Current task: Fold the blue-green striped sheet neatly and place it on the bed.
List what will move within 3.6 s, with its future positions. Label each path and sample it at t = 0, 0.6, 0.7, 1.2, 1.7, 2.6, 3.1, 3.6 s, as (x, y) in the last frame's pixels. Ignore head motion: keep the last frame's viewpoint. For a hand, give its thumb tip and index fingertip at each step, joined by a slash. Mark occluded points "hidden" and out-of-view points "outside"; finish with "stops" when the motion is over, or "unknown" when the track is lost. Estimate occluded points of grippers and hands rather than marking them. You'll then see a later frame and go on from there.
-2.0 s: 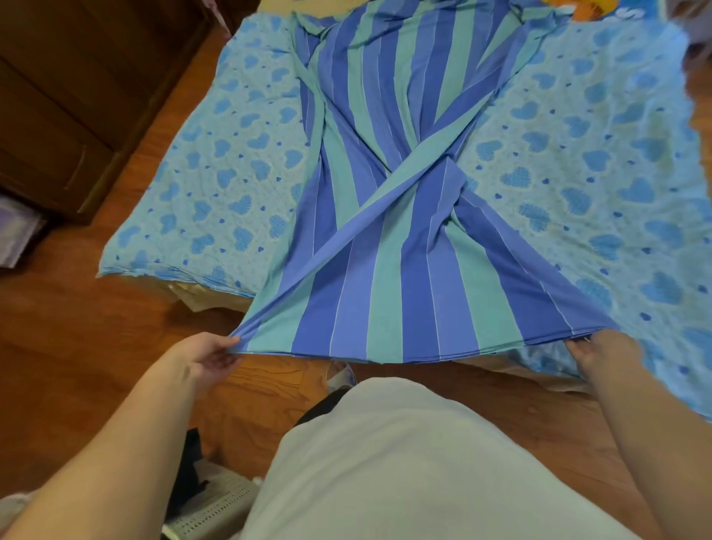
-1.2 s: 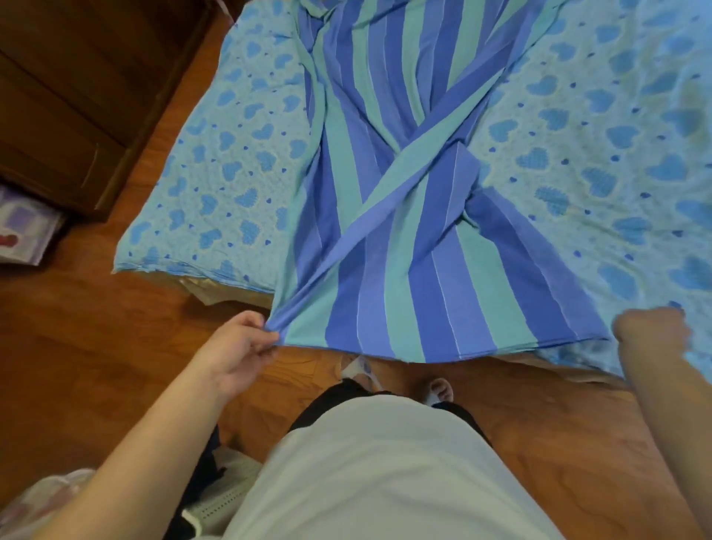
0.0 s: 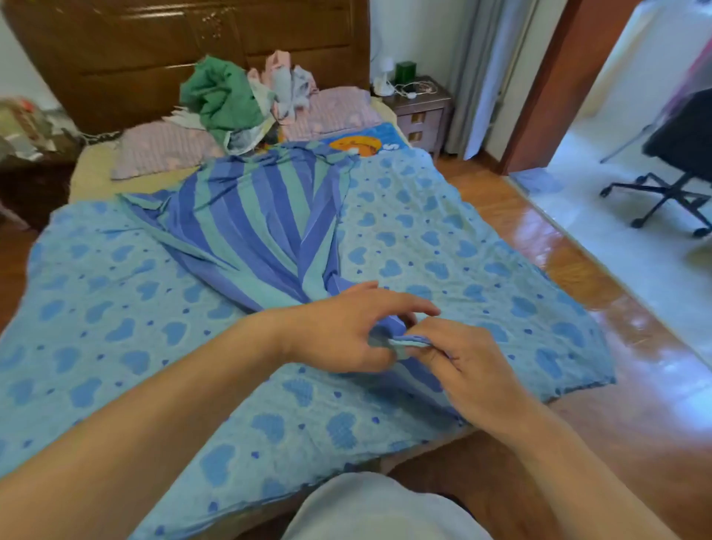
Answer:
blue-green striped sheet: (278, 239) (212, 201) (216, 203) (221, 211) (235, 226) (241, 258) (253, 303) (319, 200)
left hand: (389, 352)/(432, 313) (325, 312)/(305, 295) (300, 294)/(287, 286) (255, 268)/(255, 269) (244, 268)/(236, 266) (228, 325)/(224, 327) (159, 440)/(163, 426) (132, 138)/(134, 139)
right hand: (408, 340)/(396, 342) (425, 304)/(398, 300) (441, 290)/(427, 298) (467, 252)/(432, 258) (501, 246)/(471, 253) (579, 258)/(556, 268) (448, 454)/(453, 457) (525, 62)/(533, 70)

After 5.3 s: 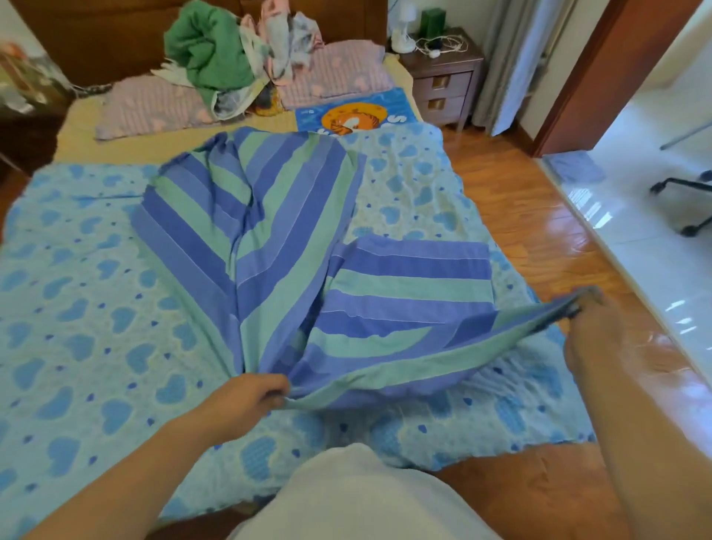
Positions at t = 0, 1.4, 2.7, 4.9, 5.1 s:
blue-green striped sheet: (311, 267) (205, 263) (219, 289) outside outside
left hand: (281, 398)/(281, 400) (277, 344)/(275, 329) (207, 333)/(200, 339) outside outside
right hand: (585, 296)/(567, 292) (328, 349)/(315, 340) (410, 255)/(388, 243) unknown

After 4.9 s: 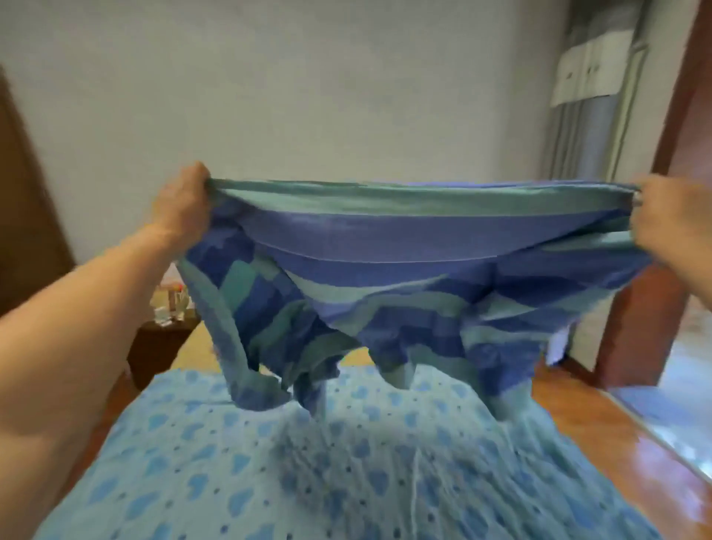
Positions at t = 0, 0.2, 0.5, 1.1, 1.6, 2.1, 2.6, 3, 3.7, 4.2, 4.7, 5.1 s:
blue-green striped sheet: (400, 273) (388, 282) (418, 439) outside outside outside outside outside outside outside outside (181, 446)
left hand: (200, 191)/(200, 187) (202, 257)/(210, 249) (215, 521)/(213, 516) outside outside outside outside outside outside outside outside outside

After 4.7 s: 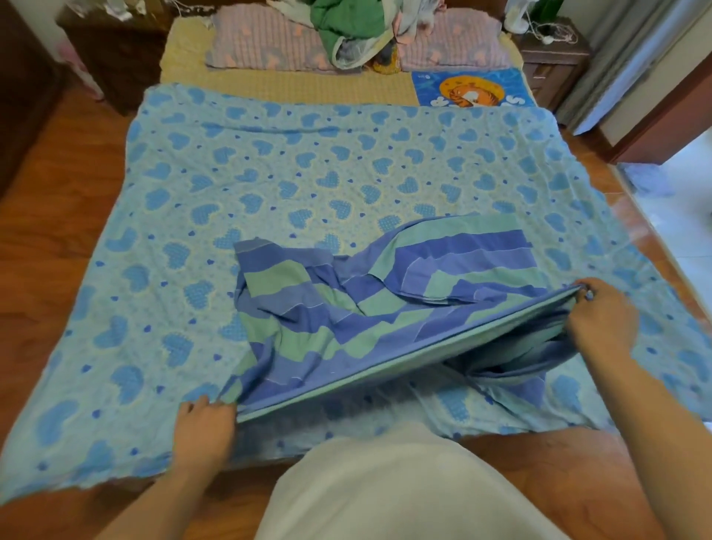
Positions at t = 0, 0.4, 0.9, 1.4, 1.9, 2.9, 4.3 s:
blue-green striped sheet: (395, 317) (397, 92) (380, 299) (350, 307) (337, 303) (347, 298) (356, 313)
left hand: (214, 453)/(214, 444) outside (212, 418)/(215, 403) (212, 418)/(210, 416) (197, 437)/(200, 446) (192, 420)/(198, 419) (177, 426)/(178, 430)
right hand: (579, 298)/(567, 290) (685, 74)/(662, 76) (543, 338)/(541, 327) (376, 285)/(362, 282) (385, 349)/(374, 350) (403, 413)/(400, 388) (432, 431)/(414, 415)

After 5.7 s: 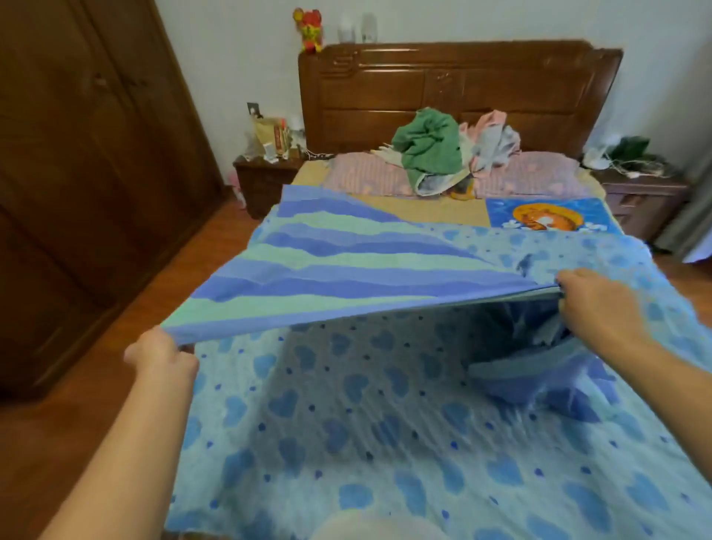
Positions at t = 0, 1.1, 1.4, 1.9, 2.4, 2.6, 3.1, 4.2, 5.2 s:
blue-green striped sheet: (406, 273) (532, 263) (445, 367) (461, 462) (439, 460) (401, 483) (351, 462) (333, 463) (335, 469)
left hand: (163, 326)/(162, 324) (120, 267)/(116, 264) (210, 503)/(210, 508) outside (273, 534)/(277, 535) (287, 531)/(279, 514) outside outside outside
right hand: (570, 298)/(569, 297) (667, 223)/(667, 230) (664, 447)/(663, 434) outside (569, 285)/(546, 263) (331, 407)/(307, 389) (448, 392)/(453, 425) outside outside

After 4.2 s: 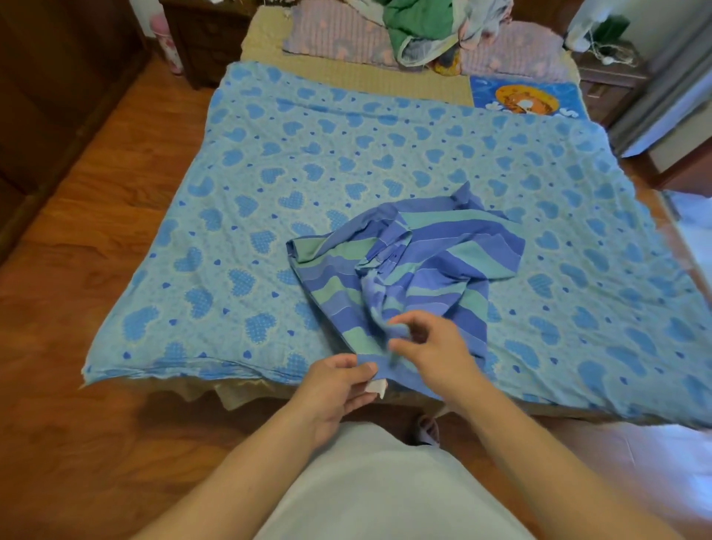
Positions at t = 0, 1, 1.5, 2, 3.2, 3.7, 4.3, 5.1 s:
blue-green striped sheet: (406, 278) (411, 282) (414, 280) (420, 271) (592, 240) (627, 210) (580, 244) (585, 219)
left hand: (379, 368)/(373, 364) (384, 378)/(385, 378) (390, 380)/(401, 376) (404, 362)/(414, 360) (601, 299)/(607, 297) (663, 277)/(634, 282) (462, 207)/(462, 196) (508, 282)/(497, 281)
right hand: (390, 342)/(389, 332) (385, 370)/(388, 364) (386, 381)/(382, 370) (411, 362)/(411, 355) outside outside outside outside

